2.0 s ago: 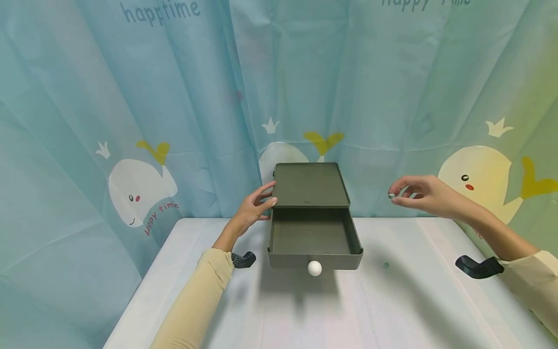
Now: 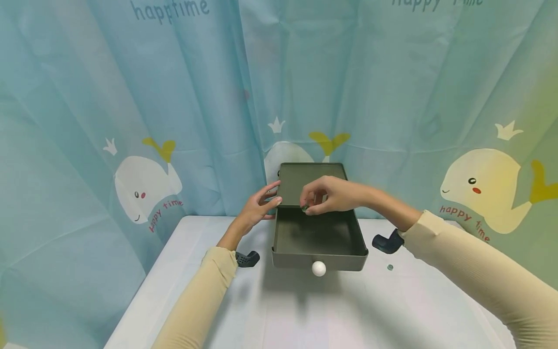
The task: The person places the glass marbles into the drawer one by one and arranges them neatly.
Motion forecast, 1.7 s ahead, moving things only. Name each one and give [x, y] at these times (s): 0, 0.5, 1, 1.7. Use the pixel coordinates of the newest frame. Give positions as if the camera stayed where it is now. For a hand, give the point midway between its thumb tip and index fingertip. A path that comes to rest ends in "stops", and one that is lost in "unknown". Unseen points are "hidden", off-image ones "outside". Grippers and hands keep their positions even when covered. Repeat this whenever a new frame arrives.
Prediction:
green glass marble: [304, 208] [292, 218] [291, 218] [286, 249]
right hand: [305, 213] [293, 222] [291, 223] [296, 215]

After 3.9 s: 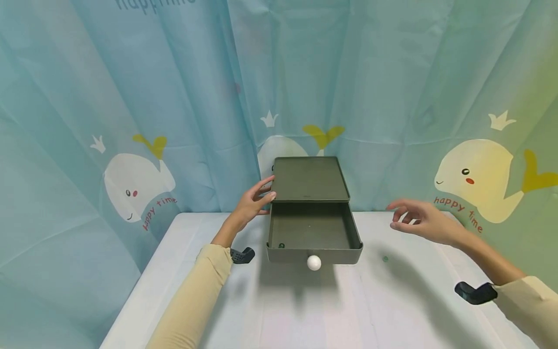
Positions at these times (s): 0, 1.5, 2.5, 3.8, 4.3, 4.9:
green glass marble: [385, 259] [385, 259] [386, 258] [393, 241] [397, 210] [396, 187]
right hand: [391, 221] [387, 258] [387, 262] [393, 244] [397, 215] [397, 193]

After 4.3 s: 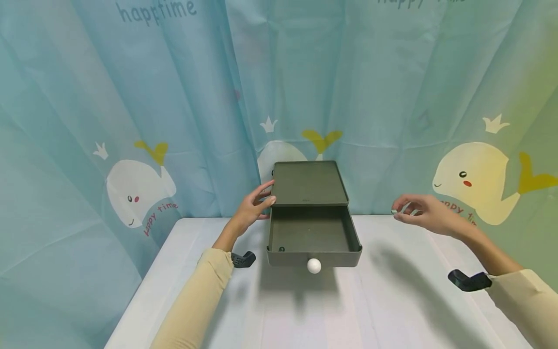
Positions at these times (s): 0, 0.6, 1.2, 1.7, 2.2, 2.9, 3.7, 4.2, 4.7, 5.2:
green glass marble: [394, 211] [393, 189] [388, 187] [375, 187] [345, 189] [300, 203] [282, 215] [282, 215] [282, 215] [284, 249]
right hand: [395, 217] [395, 195] [391, 193] [378, 192] [348, 194] [302, 207] [284, 219] [284, 219] [285, 219] [282, 215]

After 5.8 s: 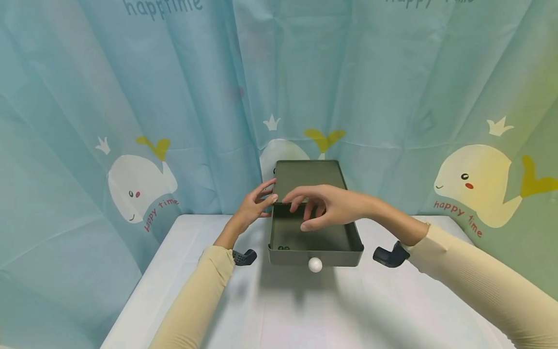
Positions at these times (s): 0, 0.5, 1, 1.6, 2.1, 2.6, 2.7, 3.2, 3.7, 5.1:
dark green drawer with white knob: [315, 238] [315, 238] [315, 238] [315, 238] [315, 238] [315, 238] [315, 238] [315, 236] [315, 231] [311, 209]
right hand: [292, 217] [310, 222] [328, 237] [335, 270] [324, 276] [314, 275] [313, 273] [312, 269] [312, 262] [306, 223]

